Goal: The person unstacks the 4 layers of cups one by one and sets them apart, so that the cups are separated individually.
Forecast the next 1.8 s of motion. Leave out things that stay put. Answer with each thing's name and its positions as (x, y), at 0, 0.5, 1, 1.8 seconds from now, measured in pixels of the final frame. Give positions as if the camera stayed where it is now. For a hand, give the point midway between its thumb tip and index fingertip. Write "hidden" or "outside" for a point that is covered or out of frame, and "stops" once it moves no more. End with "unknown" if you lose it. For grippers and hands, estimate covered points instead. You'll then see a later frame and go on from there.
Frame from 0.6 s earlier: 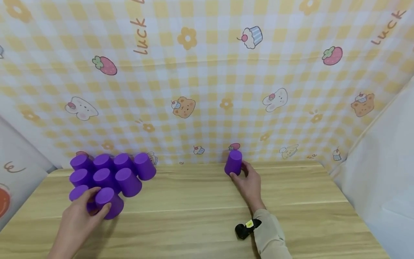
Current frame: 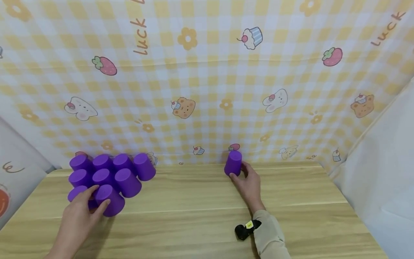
left hand: (98, 195) (97, 197) (94, 204) (98, 229)

